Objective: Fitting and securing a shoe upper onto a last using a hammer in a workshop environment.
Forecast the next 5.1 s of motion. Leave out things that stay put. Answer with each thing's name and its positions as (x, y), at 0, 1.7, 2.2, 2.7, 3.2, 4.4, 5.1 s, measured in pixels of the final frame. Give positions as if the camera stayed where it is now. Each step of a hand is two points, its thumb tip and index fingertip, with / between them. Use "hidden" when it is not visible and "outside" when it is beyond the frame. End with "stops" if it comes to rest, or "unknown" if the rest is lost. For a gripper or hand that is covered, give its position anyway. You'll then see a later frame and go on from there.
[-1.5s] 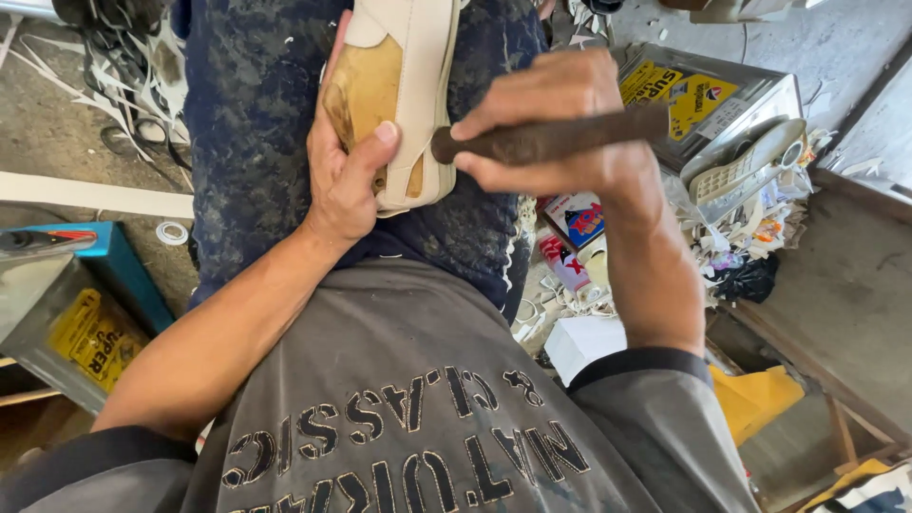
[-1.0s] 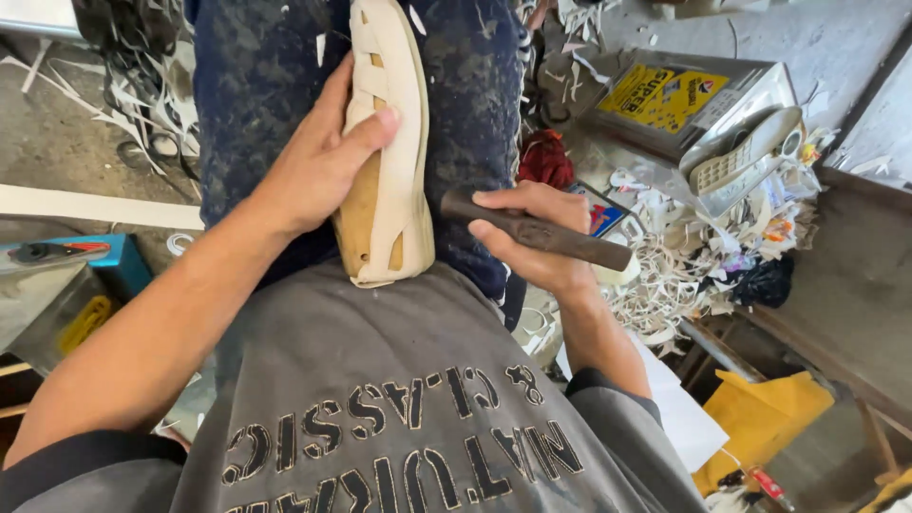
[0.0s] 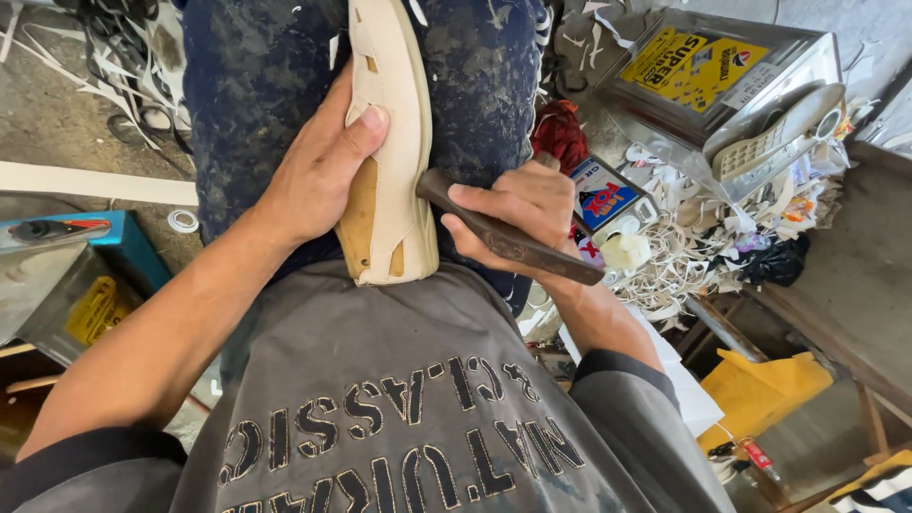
cream shoe on a wooden last: (390, 140) (366, 136) stops
cobbler's hammer: (506, 235) (502, 203) (560, 243) (718, 216) (734, 189) (513, 224) (584, 240)
loose beige rubber sole: (777, 134) (777, 134) (777, 134) (777, 134) (814, 125) (15, 389) (50, 373)
right hand: (447, 212)/(458, 195) (453, 172)/(470, 150) (517, 196)/(542, 163) (739, 178)/(750, 201) (746, 146)/(760, 170) (462, 193)/(475, 172) (558, 226)/(551, 219)

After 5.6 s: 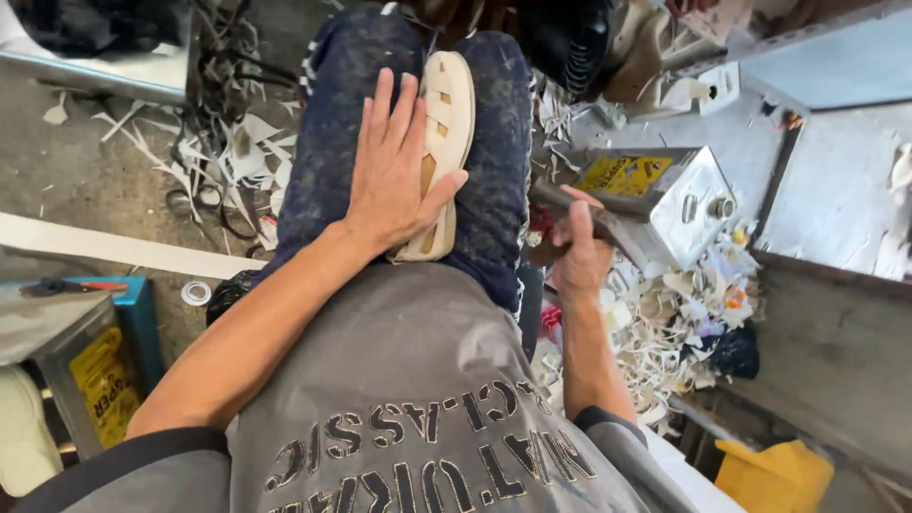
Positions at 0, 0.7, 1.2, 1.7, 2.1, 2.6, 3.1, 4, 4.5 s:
cobbler's hammer: (581, 217) (540, 211) (557, 171) (554, 165) (571, 143) (578, 120) (583, 87) (584, 46) (575, 23)
left hand: (462, 174)/(422, 100) (455, 159)/(426, 102) (455, 157)/(432, 99) (455, 156)/(433, 99) (461, 148)/(432, 95) (457, 158)/(437, 102) (458, 158)/(439, 103) (456, 165)/(438, 115) (459, 167)/(440, 111)
right hand: (581, 209)/(571, 195) (504, 195)/(511, 178) (504, 169)/(498, 159) (513, 156)/(512, 142) (523, 140)/(517, 128) (520, 124)/(516, 113) (522, 93)/(515, 89) (518, 60)/(514, 51) (519, 52)/(515, 41)

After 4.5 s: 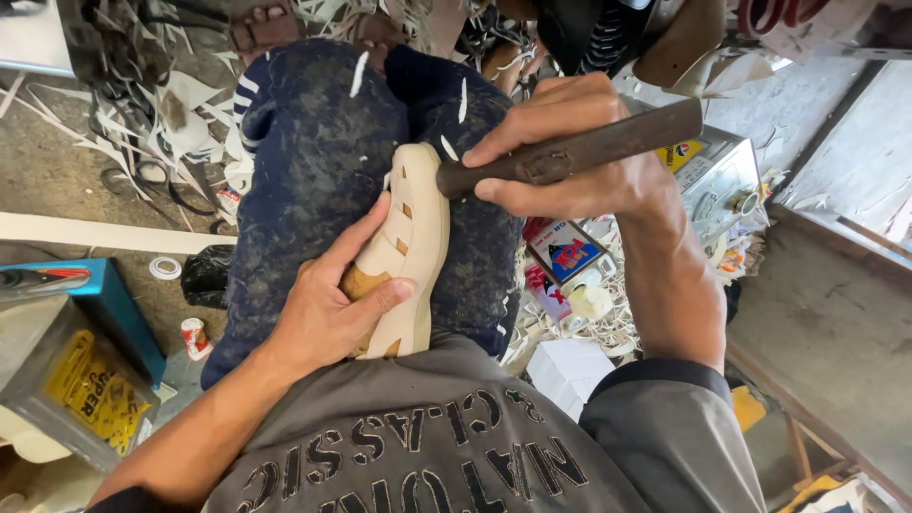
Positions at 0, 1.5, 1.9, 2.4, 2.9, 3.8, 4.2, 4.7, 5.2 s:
cream shoe on a wooden last: (406, 251) (391, 213) (398, 210) (411, 210) (409, 212) (390, 206) (403, 178) (410, 193) (401, 198)
cobbler's hammer: (564, 154) (607, 306) (585, 298) (623, 280) (605, 299) (664, 231) (562, 308) (567, 318) (595, 230)
left hand: (405, 288)/(387, 202) (473, 225)/(491, 157) (489, 222)/(487, 159) (502, 225)/(502, 180) (509, 241)/(503, 187) (347, 292)/(333, 245) (401, 166)/(366, 124) (415, 176)/(367, 137) (416, 224)/(357, 168)
right hand: (480, 187)/(477, 164) (543, 279)/(547, 257) (550, 281)/(551, 252) (557, 278)/(550, 258) (556, 294)/(553, 266) (601, 229)/(591, 206) (522, 296)/(524, 271) (515, 303)/(517, 283) (566, 261)/(566, 234)

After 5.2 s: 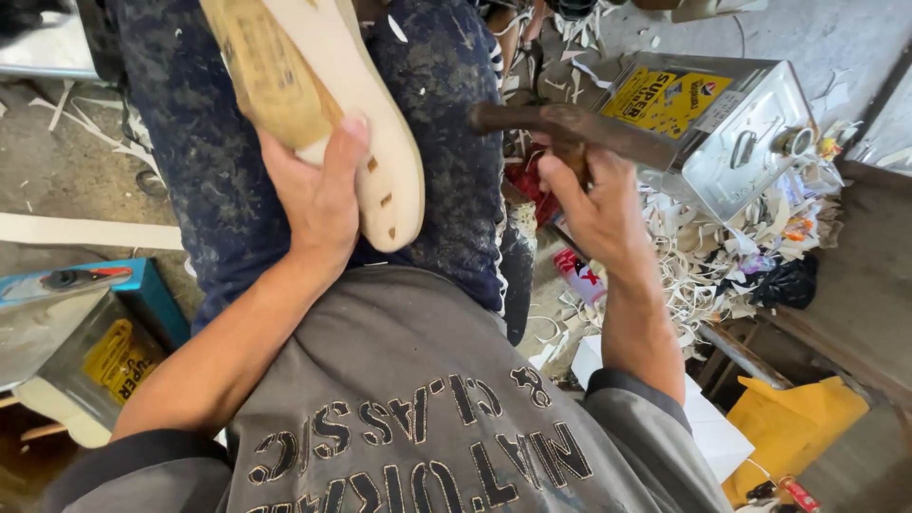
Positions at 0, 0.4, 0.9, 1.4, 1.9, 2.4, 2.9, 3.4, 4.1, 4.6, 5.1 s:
cream shoe on a wooden last: (342, 100) (353, 167) (348, 166) (346, 172) (341, 168) (343, 171) (226, 128) (293, 138) (281, 140) (303, 130) (289, 136)
cobbler's hammer: (573, 128) (566, 149) (628, 124) (524, 154) (480, 177) (483, 202) (631, 177) (452, 169) (511, 144) (624, 141) (514, 148)
left hand: (356, 123)/(294, 72) (373, 183)/(354, 148) (377, 187)/(347, 146) (377, 190)/(347, 147) (377, 186)/(347, 143) (374, 185)/(348, 143) (324, 188)/(286, 126) (332, 169)/(308, 109) (320, 173)/(297, 113) (352, 159)/(308, 105) (348, 211)/(375, 191)
right hand: (542, 169)/(543, 142) (534, 176)/(514, 185) (532, 154)/(513, 148) (488, 177)/(468, 177) (460, 193)/(448, 212) (466, 215)/(457, 231) (588, 205)/(585, 179) (410, 210)/(416, 183) (432, 175)/(431, 156) (522, 161)/(502, 152) (479, 171)/(477, 183)

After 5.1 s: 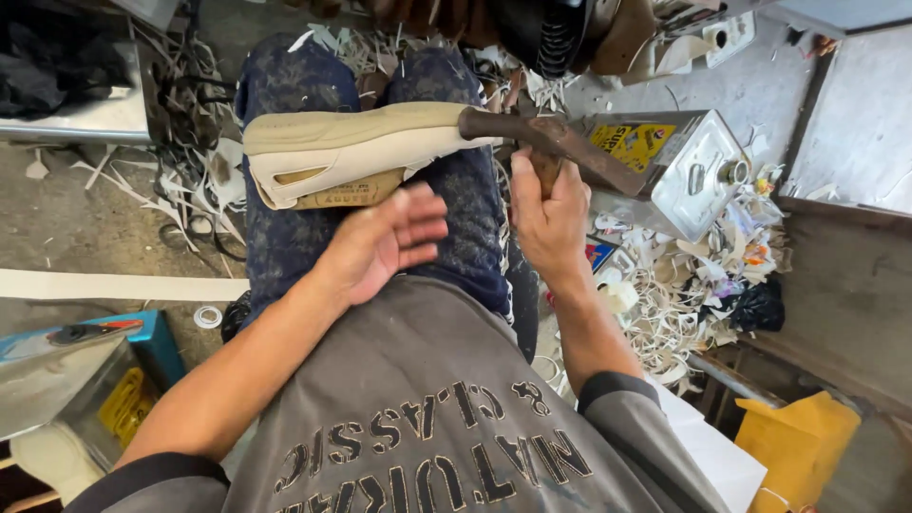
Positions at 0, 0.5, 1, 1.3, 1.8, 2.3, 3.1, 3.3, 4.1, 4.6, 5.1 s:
cream shoe on a wooden last: (363, 151) (359, 142) (358, 139) (358, 134) (359, 135) (368, 126) (471, 195) (468, 194) (463, 186) (426, 188) (416, 198)
cobbler's hammer: (549, 143) (553, 155) (531, 149) (547, 144) (561, 142) (588, 132) (654, 95) (580, 112) (591, 121) (592, 105) (582, 66)
left hand: (410, 208)/(425, 198) (457, 166)/(411, 127) (461, 158)/(412, 117) (459, 157)/(408, 116) (456, 159)/(408, 112) (461, 155)/(414, 109) (521, 186)/(500, 151) (518, 184)/(492, 151) (511, 179)/(492, 147) (440, 106)/(452, 97) (428, 114)/(438, 118)
right hand: (524, 160)/(518, 174) (527, 174)/(518, 162) (521, 158)/(515, 168) (531, 155)/(528, 161) (565, 154)/(555, 159) (577, 147)/(565, 159) (619, 125)/(604, 126) (570, 138)/(565, 147) (575, 140)/(574, 153) (576, 123)/(565, 130) (560, 86)/(552, 105)

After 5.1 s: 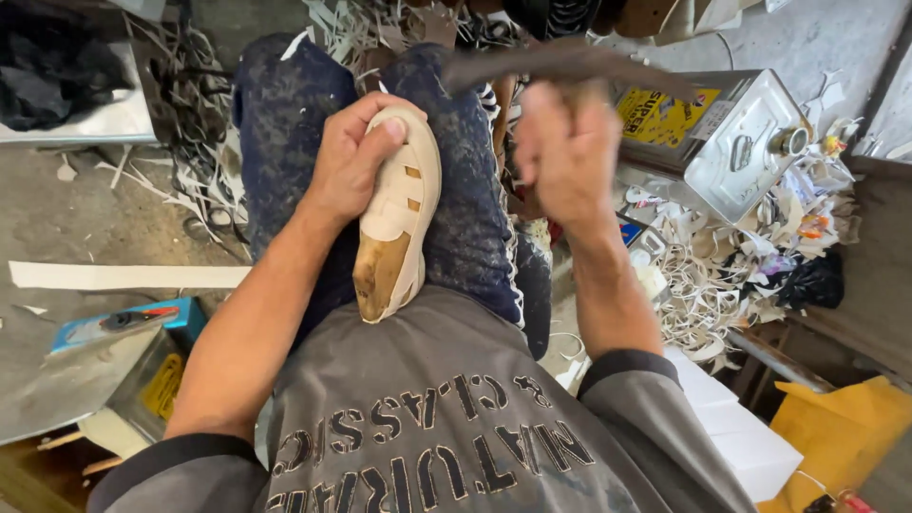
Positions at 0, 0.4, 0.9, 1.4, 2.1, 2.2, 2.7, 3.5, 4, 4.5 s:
cream shoe on a wooden last: (396, 214) (390, 215) (391, 211) (377, 202) (378, 194) (376, 206) (378, 156) (377, 143) stops
cobbler's hammer: (567, 67) (552, 131) (517, 180) (560, 158) (542, 183) (479, 205) (500, 152) (498, 172) (507, 184) (540, 213)
left hand: (400, 124)/(417, 122) (400, 124)/(416, 123) (389, 121)/(409, 102) (389, 235)/(342, 170) (387, 234)/(342, 170) (383, 229)/(342, 166) (364, 178)/(340, 132) (359, 160)/(337, 119) (356, 150)/(333, 115) (347, 140)/(343, 110)
right hand: (542, 92)/(534, 113) (527, 147)/(521, 164) (502, 193)/(488, 199) (537, 171)/(518, 190) (504, 197)/(476, 228) (460, 206)/(447, 230) (483, 164)/(467, 186) (480, 180)/(484, 205) (511, 187)/(501, 210) (534, 216)/(527, 223)

